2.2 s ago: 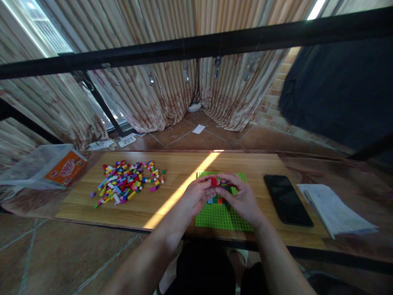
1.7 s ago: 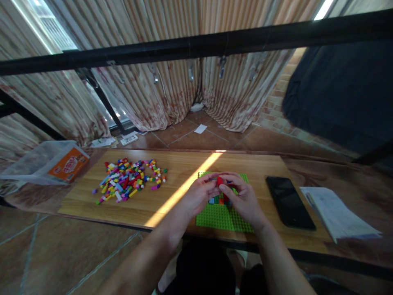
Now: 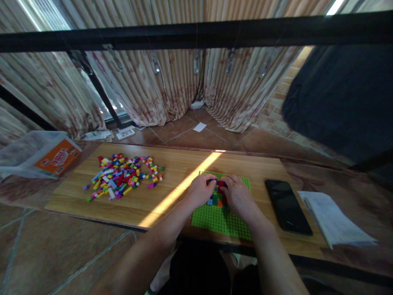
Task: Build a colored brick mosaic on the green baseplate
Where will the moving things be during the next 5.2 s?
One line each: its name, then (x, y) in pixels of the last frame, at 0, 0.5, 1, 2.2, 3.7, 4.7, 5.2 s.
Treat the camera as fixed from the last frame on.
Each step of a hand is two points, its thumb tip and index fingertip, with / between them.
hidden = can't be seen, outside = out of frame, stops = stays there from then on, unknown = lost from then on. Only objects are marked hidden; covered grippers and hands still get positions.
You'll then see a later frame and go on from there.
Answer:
left hand: (215, 182)/(221, 181) (217, 185)/(221, 183) (216, 184)/(220, 183) (217, 184)/(221, 182) (217, 183)/(221, 183) (219, 190)/(220, 182) (219, 189)/(221, 183)

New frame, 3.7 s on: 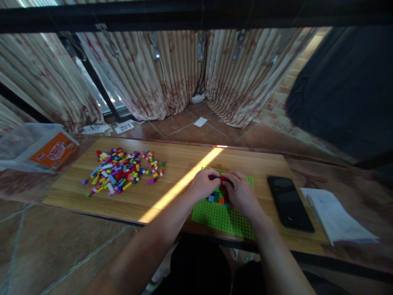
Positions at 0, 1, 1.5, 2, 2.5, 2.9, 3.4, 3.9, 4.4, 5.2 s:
red brick: (223, 178) (224, 175) (223, 176) (223, 175) (222, 178) (222, 180) (223, 181) (223, 180) (226, 186) (226, 186)
right hand: (224, 181)/(218, 178) (225, 178)/(220, 175) (226, 178)/(219, 177) (226, 177)/(220, 173) (224, 178)/(218, 176) (226, 180)/(219, 179) (224, 181)/(219, 180) (223, 181)/(219, 179) (242, 171)/(234, 171) (228, 183)/(228, 181)

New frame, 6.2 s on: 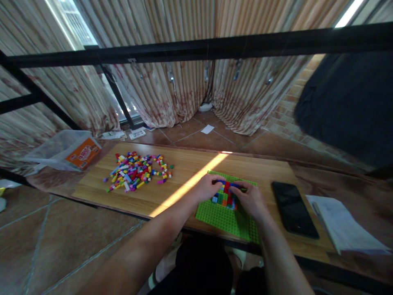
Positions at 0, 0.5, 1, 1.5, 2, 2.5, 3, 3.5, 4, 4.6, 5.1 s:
left hand: (221, 185)/(227, 182) (220, 185)/(226, 182) (220, 186)/(227, 182) (218, 181)/(225, 179) (201, 190)/(205, 184) (208, 197)/(212, 183) (197, 182)/(203, 181) (134, 167)/(136, 166) (137, 168)/(139, 168) (183, 175)/(188, 171) (191, 177)/(197, 169)
right hand: (231, 187)/(231, 185) (231, 186)/(231, 184) (231, 187)/(231, 185) (233, 183)/(231, 184) (223, 180)/(222, 182) (218, 180)/(220, 180) (213, 179)/(217, 179) (204, 176)/(209, 179) (202, 177)/(207, 178) (188, 173)/(187, 168) (190, 174)/(191, 171)

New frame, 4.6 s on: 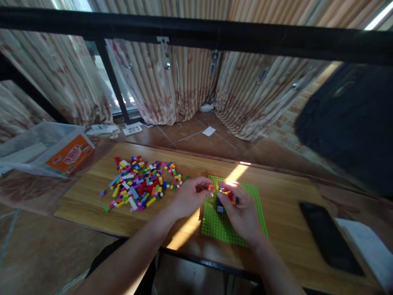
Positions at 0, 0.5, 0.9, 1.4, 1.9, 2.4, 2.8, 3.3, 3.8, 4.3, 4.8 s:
small orange brick: (211, 188) (222, 191) (224, 191) (225, 191) (221, 196) (236, 194) (229, 198) (227, 197) stops
small purple brick: hidden hidden (219, 195) (219, 199) (213, 202) hidden hidden hidden hidden hidden hidden
left hand: (210, 194)/(216, 188) (220, 197)/(227, 187) (221, 198)/(227, 193) (224, 193)/(221, 194) (217, 198)/(220, 198) (183, 182)/(184, 184) (187, 182)/(187, 180) (211, 197)/(212, 197) (221, 207)/(227, 200) (221, 209)/(227, 202) (223, 210)/(225, 207)
right hand: (221, 194)/(218, 186) (223, 195)/(221, 190) (226, 196)/(222, 194) (226, 197)/(222, 189) (224, 198)/(216, 196) (239, 195)/(232, 192) (229, 199)/(225, 200) (231, 198)/(227, 199) (231, 193)/(232, 191) (228, 193)/(229, 191) (227, 193)/(228, 192)

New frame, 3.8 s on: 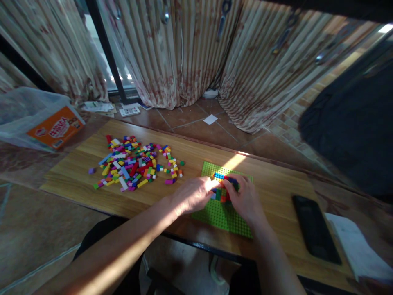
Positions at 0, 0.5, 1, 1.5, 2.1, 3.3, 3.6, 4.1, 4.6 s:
small purple brick: hidden hidden hidden hidden hidden hidden (211, 177) (214, 183) (226, 181)
left hand: (213, 193)/(220, 186) (213, 195)/(220, 188) (215, 196)/(217, 194) (211, 185)/(215, 183) (207, 188)/(218, 174) (213, 180)/(215, 178) (212, 173)/(218, 175) (214, 180)/(219, 177) (214, 178)/(216, 174)
right hand: (225, 180)/(226, 178) (222, 180)/(223, 178) (221, 180)/(222, 179) (231, 175)/(225, 175) (227, 179)/(223, 175) (237, 176)/(233, 172) (225, 181)/(221, 177) (214, 186)/(212, 179) (226, 184)/(224, 180)

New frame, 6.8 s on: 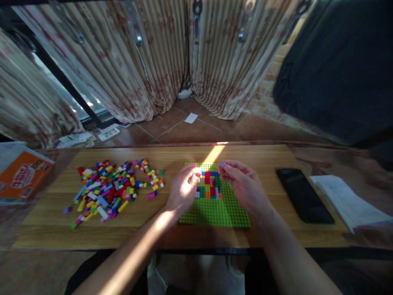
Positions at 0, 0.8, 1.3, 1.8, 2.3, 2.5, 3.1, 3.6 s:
small purple brick: (223, 166) (218, 167) (207, 178) (202, 181) stops
small pinkish-red brick: (198, 175) (188, 176) (187, 184) (189, 187) hidden hidden hidden hidden
left hand: (198, 173)/(201, 171) (187, 170)/(190, 174) (190, 174)/(191, 178) (191, 178)/(194, 179) (199, 189)/(202, 178) (198, 190)/(204, 181) (198, 190)/(204, 181) (193, 184)/(198, 175)
right hand: (224, 166)/(223, 166) (220, 168)/(217, 164) (209, 180)/(206, 178) (204, 183)/(201, 181) (202, 180)/(203, 173) (203, 181)/(204, 174) (203, 179)/(204, 175) (207, 177)/(204, 174)

